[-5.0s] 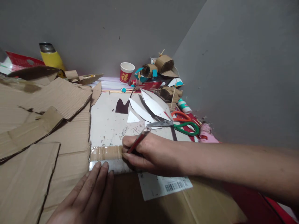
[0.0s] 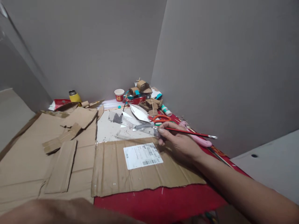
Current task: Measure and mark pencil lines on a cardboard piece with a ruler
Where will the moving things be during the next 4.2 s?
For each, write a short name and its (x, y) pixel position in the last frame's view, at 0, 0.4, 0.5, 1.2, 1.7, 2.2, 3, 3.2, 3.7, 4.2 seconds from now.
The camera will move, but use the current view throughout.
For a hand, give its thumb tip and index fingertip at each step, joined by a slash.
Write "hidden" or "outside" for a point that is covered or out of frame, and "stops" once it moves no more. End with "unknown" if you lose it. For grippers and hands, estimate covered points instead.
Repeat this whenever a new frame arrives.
red pencil: (187, 133) (191, 134) (188, 134) (171, 158) (163, 155) (162, 152) (158, 153) (156, 151) (157, 151) (171, 138)
clear plastic ruler: (136, 133) (134, 133) (134, 137) (132, 154) (131, 152) (131, 151) (128, 153) (126, 151) (126, 151) (127, 154)
right hand: (157, 127)/(160, 134) (158, 133)/(160, 136) (157, 136)/(158, 138) (151, 150)/(150, 149) (153, 151)/(146, 144) (153, 151)/(146, 144) (150, 150)/(143, 143) (148, 148)/(143, 141) (147, 148)/(144, 141) (152, 134)/(146, 133)

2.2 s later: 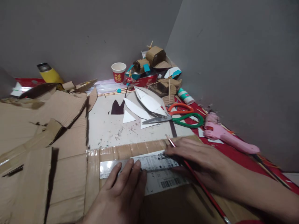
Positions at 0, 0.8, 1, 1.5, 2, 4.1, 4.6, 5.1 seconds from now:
red pencil: (194, 175) (187, 176) (186, 174) (186, 173) (227, 160) (185, 120) (181, 124) (158, 147)
clear plastic ruler: (138, 165) (134, 166) (130, 164) (131, 165) (131, 166) hidden (132, 165) (130, 166)
cardboard piece with white shipping label: (163, 187) (163, 187) (163, 187) (163, 187) (163, 187) (163, 187) (163, 187) (158, 181)
left hand: (139, 198)/(145, 176) (139, 199)/(140, 173) (137, 197)/(139, 174) (137, 193)/(139, 172) (137, 191)/(140, 173) unknown
right hand: (175, 166)/(164, 156) (168, 164)/(159, 155) (167, 163)/(159, 153) (165, 162)/(159, 151) (177, 144)/(164, 140) (161, 125)/(164, 130) (159, 132)/(159, 134) (147, 148)/(142, 140)

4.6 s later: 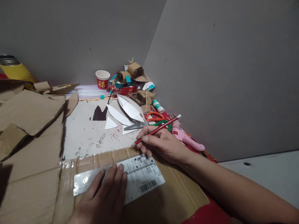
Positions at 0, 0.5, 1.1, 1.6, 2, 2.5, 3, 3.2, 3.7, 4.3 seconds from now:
red pencil: (156, 131) (138, 153) (153, 150) (207, 193) (190, 158) (158, 176) (193, 158) (155, 126) (153, 135) (151, 140)
clear plastic ruler: (114, 174) (111, 176) (124, 177) (143, 210) (96, 220) (61, 167) (84, 143) (85, 135) (89, 131) (91, 128)
cardboard piece with white shipping label: (138, 189) (138, 188) (142, 177) (141, 184) (130, 162) (120, 172) stops
left hand: (119, 197)/(126, 177) outside/(129, 189) outside/(124, 182) (96, 212)/(100, 180) outside (17, 195)/(18, 194) (55, 151)/(55, 150) (61, 142)/(61, 143) (72, 137)/(69, 136) (74, 130)/(68, 135)
right hand: (139, 138)/(139, 140) (128, 155)/(123, 147) (142, 169)/(134, 148) outside/(151, 170) (163, 169)/(159, 158) (137, 186)/(143, 175) (157, 139)/(131, 126) (133, 118)/(116, 121) (135, 126)/(123, 130) (131, 128)/(121, 133)

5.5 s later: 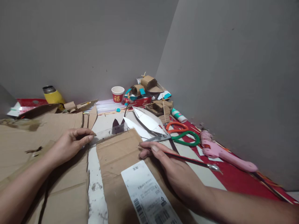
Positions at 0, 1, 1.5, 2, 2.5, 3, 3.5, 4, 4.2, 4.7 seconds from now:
clear plastic ruler: (109, 134) (109, 134) (109, 135) (109, 135) (109, 134) (111, 138) (113, 148) stops
left hand: (96, 136)/(94, 138) (96, 138)/(95, 139) (96, 138)/(94, 138) (96, 138)/(95, 138) (94, 138)/(94, 139) (94, 140)/(92, 143) (96, 151)/(94, 157) (97, 152)/(96, 153) stops

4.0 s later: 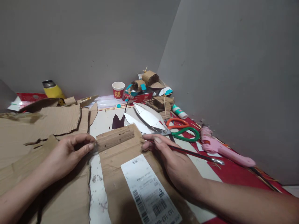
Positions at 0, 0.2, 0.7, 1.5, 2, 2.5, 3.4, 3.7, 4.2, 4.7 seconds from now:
red pencil: (181, 151) (181, 151) (181, 150) (180, 152) (156, 147) (132, 145) stops
clear plastic ruler: (114, 141) (113, 140) (113, 141) (114, 141) (112, 141) (108, 143) stops
right hand: (156, 136)/(144, 138) (155, 135)/(144, 138) (155, 135)/(144, 138) (153, 136)/(142, 139) (123, 142)/(116, 147) (109, 148)/(112, 153) (110, 150)/(111, 158) stops

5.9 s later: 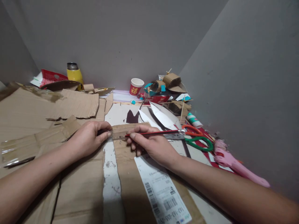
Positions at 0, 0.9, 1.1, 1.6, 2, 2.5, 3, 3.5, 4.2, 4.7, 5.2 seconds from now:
red pencil: (153, 133) (233, 161) (233, 160) (230, 158) (229, 158) (233, 163) outside (245, 157) (162, 160) (158, 161) (157, 160)
clear plastic ruler: (123, 134) (144, 159) (140, 156) (140, 155) (139, 153) (139, 154) (138, 154) (137, 154) (133, 156) stops
left hand: (112, 134)/(112, 136) (128, 165)/(122, 164) (124, 166)/(117, 160) (123, 163)/(118, 159) (122, 162)/(117, 156) (120, 161)/(117, 156) (119, 161)/(117, 156) (119, 162)/(116, 155) (116, 160)/(118, 158) stops
right hand: (129, 134)/(129, 137) (203, 159)/(189, 162) (201, 157)/(186, 160) (196, 155)/(186, 157) (196, 155)/(185, 157) (197, 159)/(184, 160) (254, 150)/(233, 150) (192, 154)/(185, 155) (135, 167)/(138, 171) (135, 166)/(136, 173) (135, 167)/(137, 174)

